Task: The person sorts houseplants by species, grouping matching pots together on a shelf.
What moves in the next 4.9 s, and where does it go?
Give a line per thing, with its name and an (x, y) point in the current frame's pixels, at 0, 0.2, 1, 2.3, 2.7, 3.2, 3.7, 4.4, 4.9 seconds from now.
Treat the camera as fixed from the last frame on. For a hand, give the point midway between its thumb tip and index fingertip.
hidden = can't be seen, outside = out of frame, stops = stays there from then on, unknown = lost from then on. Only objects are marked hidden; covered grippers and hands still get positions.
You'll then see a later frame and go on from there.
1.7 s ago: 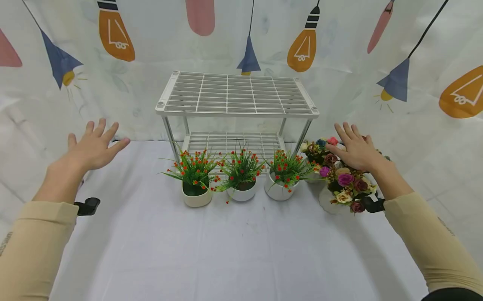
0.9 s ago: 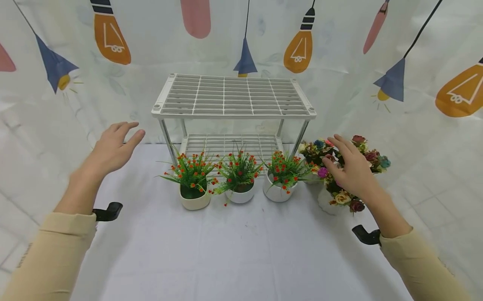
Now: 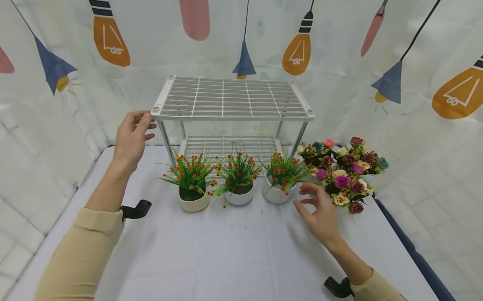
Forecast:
orange-flowered grass in ribbed white pot: (280, 181) (280, 181) (280, 180) (294, 174) (294, 151) (265, 105) (219, 73) (187, 66) (187, 66)
left hand: (139, 112) (142, 112) (146, 111) (146, 112) (146, 111) (149, 114) stops
right hand: (293, 195) (289, 196) (276, 182) (284, 179) (282, 154) (255, 106) (208, 75) (182, 68) (192, 72)

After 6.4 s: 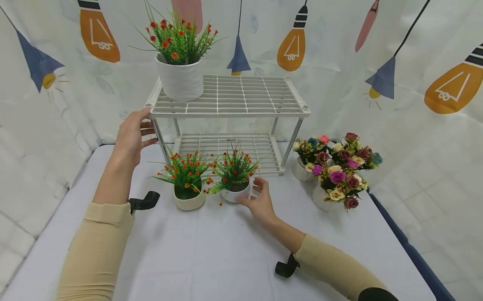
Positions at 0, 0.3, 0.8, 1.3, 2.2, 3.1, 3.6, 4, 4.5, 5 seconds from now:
orange-flowered grass in smooth round white pot: (235, 179) (236, 179) (238, 178) (246, 170) (250, 72) (232, 63) stops
right hand: (239, 187) (231, 186) (233, 186) (241, 178) (244, 86) (226, 71) (230, 80) (226, 140) (209, 185) (186, 198)

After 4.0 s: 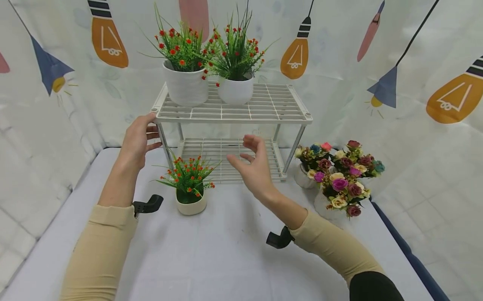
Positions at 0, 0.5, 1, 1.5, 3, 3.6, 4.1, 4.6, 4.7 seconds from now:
orange-flowered grass in cream lettered pot: (190, 189) (190, 189) (190, 188) (197, 188) (224, 181) (259, 148) (296, 100) (290, 75) (287, 74)
right hand: (229, 145) (212, 188) (188, 202) (199, 197) (220, 190) (255, 160) (292, 113) (285, 82) (282, 82)

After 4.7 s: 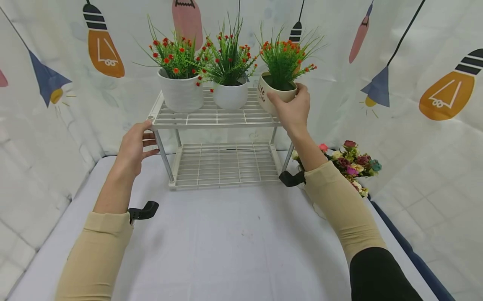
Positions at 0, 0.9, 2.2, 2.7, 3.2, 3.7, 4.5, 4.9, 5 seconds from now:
magenta and cream roses in white pot: (348, 184) (348, 184) (348, 184) (348, 184) (332, 192) (333, 194) (299, 180) (255, 167) (245, 166)
right hand: (275, 86) (285, 102) (370, 210) (340, 210) (331, 201) (332, 198) (293, 184) (254, 171) (242, 171)

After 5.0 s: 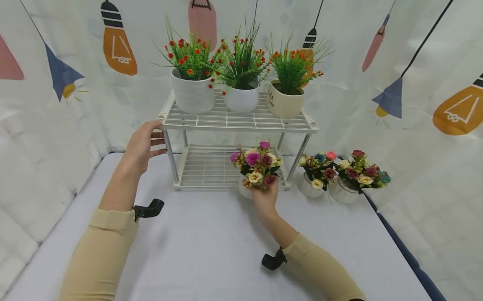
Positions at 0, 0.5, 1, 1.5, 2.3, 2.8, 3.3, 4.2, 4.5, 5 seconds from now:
magenta and cream roses in white pot: (256, 171) (218, 160) (202, 154) (196, 154) stops
coral, teal and cream roses in white pot: (316, 175) (316, 175) (316, 175) (316, 175) (316, 175) (316, 175) (316, 175) (315, 175) (315, 179) (304, 182)
right hand: (249, 174) (210, 163) (195, 157) (197, 165) (230, 187) (272, 192) (311, 189) (314, 179) (314, 182) (299, 188)

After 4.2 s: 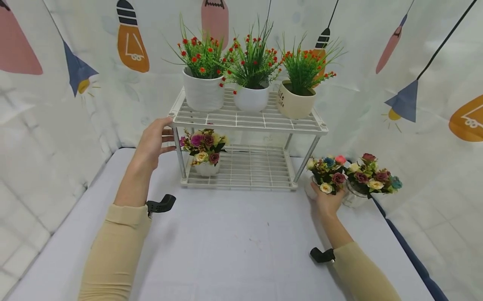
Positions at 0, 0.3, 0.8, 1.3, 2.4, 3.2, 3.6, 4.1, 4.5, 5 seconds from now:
coral, teal and cream roses in white pot: (325, 178) (325, 182) (315, 186) (275, 175) (243, 153) stops
right hand: (322, 181) (322, 184) (307, 190) (267, 177) (235, 154) (250, 186) (295, 196) (350, 199) (357, 188) (357, 186)

